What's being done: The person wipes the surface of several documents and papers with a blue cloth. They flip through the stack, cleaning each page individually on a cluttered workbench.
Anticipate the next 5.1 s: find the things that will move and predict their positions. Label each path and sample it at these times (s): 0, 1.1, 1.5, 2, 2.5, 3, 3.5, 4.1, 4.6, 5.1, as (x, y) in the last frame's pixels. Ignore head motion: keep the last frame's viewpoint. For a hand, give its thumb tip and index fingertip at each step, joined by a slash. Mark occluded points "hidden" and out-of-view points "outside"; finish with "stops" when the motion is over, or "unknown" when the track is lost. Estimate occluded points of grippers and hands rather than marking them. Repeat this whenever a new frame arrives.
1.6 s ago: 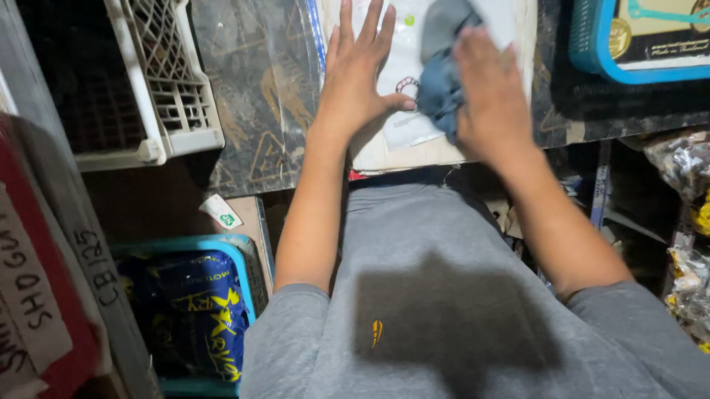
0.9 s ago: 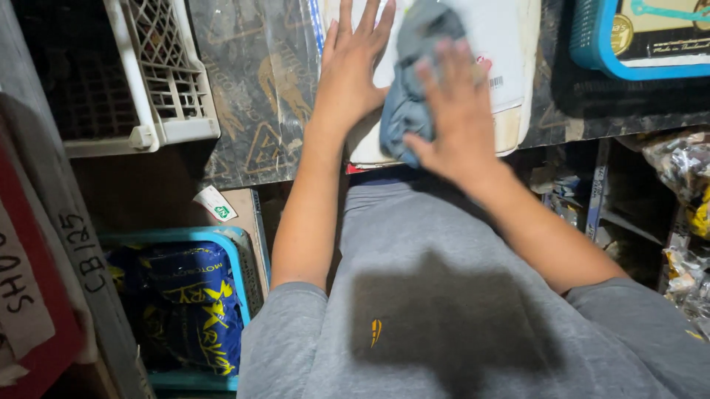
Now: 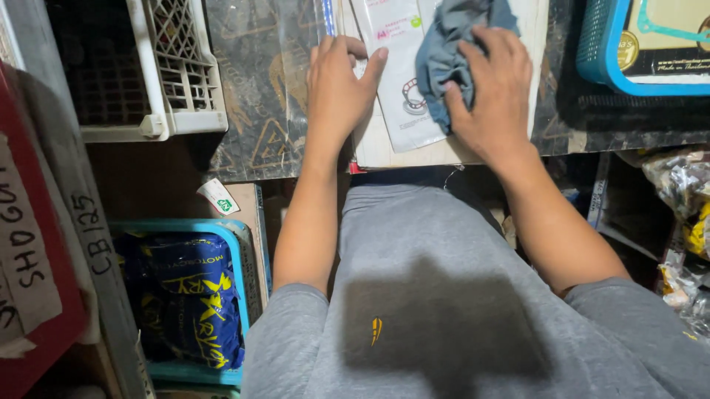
blue cloth: (457, 53) (539, 34) (451, 40) (468, 43) (490, 34) (475, 15) (401, 29) outside outside outside
Apple Gasket plastic packet: (419, 61) (439, 46) (426, 56) (431, 60) (433, 61) (434, 54) (437, 48) (425, 46) stops
left hand: (381, 57)/(364, 59) (455, 107)/(464, 92) (363, 110)/(376, 68) (371, 115)/(371, 41) (374, 116)/(365, 27) (375, 113)/(373, 40) (378, 111)/(377, 63) (377, 113)/(376, 45) stops
right hand: (448, 86)/(460, 46) (549, 66)/outside (457, 80)/(447, 46) (458, 87)/(457, 30) (480, 68)/(490, 18) (458, 57)/outside (408, 70)/(392, 16) outside outside outside

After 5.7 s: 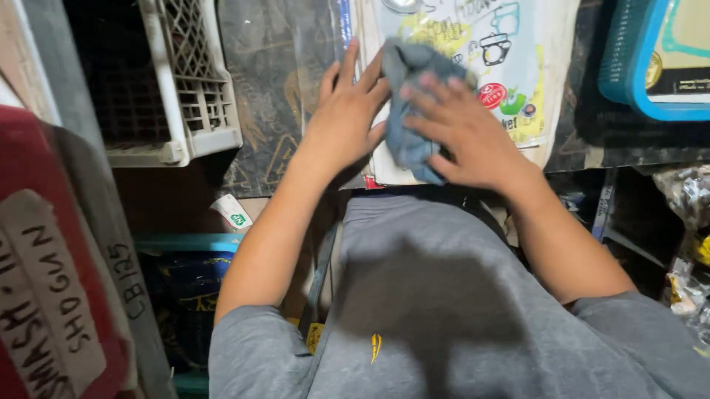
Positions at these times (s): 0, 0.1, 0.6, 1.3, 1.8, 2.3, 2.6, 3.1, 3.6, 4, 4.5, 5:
blue cloth: (419, 105) (433, 114) (511, 70) (507, 75) (475, 130) (518, 173) (518, 173) (518, 173) (539, 78) (530, 66) (460, 113) (460, 116)
Apple Gasket plastic packet: (466, 61) (463, 59) (462, 67) (392, 46) (405, 31) (539, 42) (697, 66) outside stops
left hand: (390, 126)/(390, 79) (392, 124)/(398, 66) (406, 98)/(380, 63) (334, 83)/(299, 55) (341, 78)/(305, 50) (471, 81)/(428, 31) (582, 81)/(557, 14) (701, 108)/outside (463, 76)/(482, 47) (417, 88)/(410, 40) (415, 100)/(413, 46) (413, 110)/(418, 53)
right hand: (438, 147)/(411, 103) (465, 144)/(438, 107) (524, 97)/(526, 48) (507, 97)/(504, 69) (467, 137)/(457, 112) (524, 149)/(531, 119) (617, 159)/(621, 138) outside (462, 146)/(477, 95) (492, 109)/(516, 55) (430, 165)/(447, 121) (434, 170)/(435, 130)

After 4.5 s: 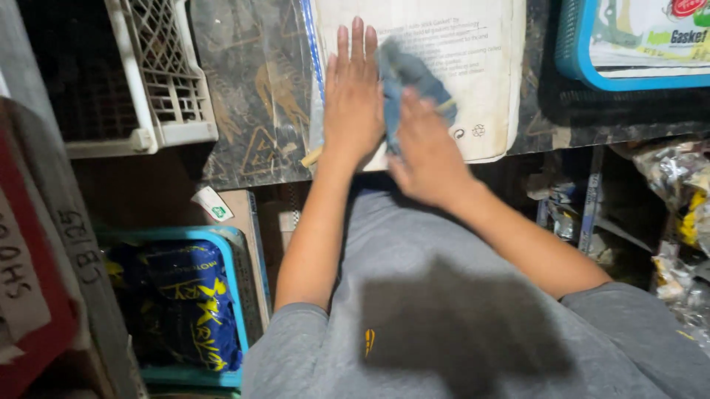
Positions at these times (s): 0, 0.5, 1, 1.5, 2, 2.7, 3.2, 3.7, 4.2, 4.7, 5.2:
blue cloth: (413, 91) (412, 93) (478, 59) (474, 68) (475, 76) (426, 94) (440, 87) (480, 66) (448, 54) (411, 39) (366, 52)
left hand: (376, 85)/(367, 30) (375, 95)/(371, 36) (363, 100)/(350, 59) (371, 124)/(349, 58) (353, 118)/(353, 61) (348, 101)/(343, 59) (355, 109)/(355, 61) (365, 114)/(356, 59) (382, 111)/(330, 28) (380, 133)/(338, 16) (373, 133)/(328, 21)
right hand: (394, 146)/(406, 102) (398, 151)/(394, 110) (441, 95)/(463, 53) (443, 97)/(463, 55) (446, 100)/(462, 62) (397, 136)/(418, 92) (411, 133)/(428, 84) (443, 102)/(469, 55) (421, 80)/(455, 26) (401, 75)/(422, 21) (380, 82)/(395, 65)

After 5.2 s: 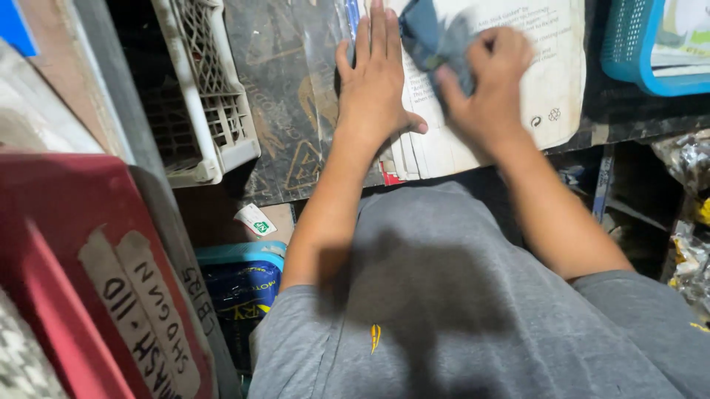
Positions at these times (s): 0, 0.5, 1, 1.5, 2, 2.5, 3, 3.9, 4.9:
blue cloth: (442, 44) outside outside outside outside (420, 27) (422, 88) (482, 80) (430, 99)
left hand: (423, 127)/(383, 13) (427, 105)/(388, 29) (418, 112)/(388, 6) (408, 100)/(390, 15) (396, 81)/outside (440, 66)/outside (439, 57)/outside (428, 94)/outside (404, 101)/(433, 18)
right hand: (444, 74)/(460, 57) (479, 27)/outside outside outside (413, 45)/outside (409, 84)/(408, 53) (407, 120)/(408, 86) (468, 122)/(482, 79) (422, 134)/(418, 95)

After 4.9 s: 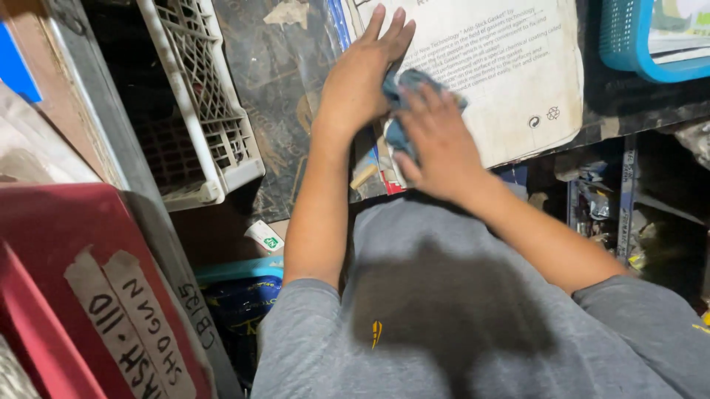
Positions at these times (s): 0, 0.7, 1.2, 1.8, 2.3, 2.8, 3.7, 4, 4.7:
blue cloth: (415, 105) outside outside outside outside outside (391, 22) outside outside
Racing Parts cardboard gasket pack: (472, 50) (472, 50) (472, 50) (472, 50) (472, 50) (478, 45) (492, 43) (460, 55) (512, 55)
left hand: (392, 108)/(411, 24) (394, 82)/(395, 60) (422, 98)/(395, 72) (425, 96)/(399, 70) (400, 80)/(395, 64) (374, 54)/(359, 54) (376, 42)/(376, 29) (385, 45)/(369, 8) (475, 76)/outside
right hand: (410, 140)/(402, 103) outside outside (369, 11)/outside (412, 25)/outside (428, 32)/outside (412, 74)/outside (464, 15)/outside outside

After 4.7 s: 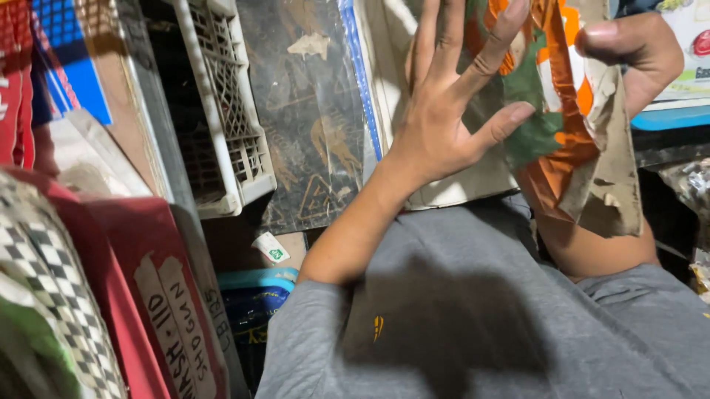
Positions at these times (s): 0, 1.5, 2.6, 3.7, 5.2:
blue cloth: (635, 9) (463, 28) (419, 59) (435, 61) (542, 55)
Racing Parts cardboard gasket pack: (555, 94) (502, 80) (500, 78) (500, 81) (494, 57)
left hand: (530, 108)/(512, 30) (433, 91)/(410, 28) (428, 137)/(408, 27) (409, 82)/(411, 33) (426, 74)/(418, 24)
right hand: (569, 39)/(596, 40) (461, 73)/(455, 45) (451, 86)/(426, 64) (441, 114)/(425, 88) (501, 87)/(522, 37)

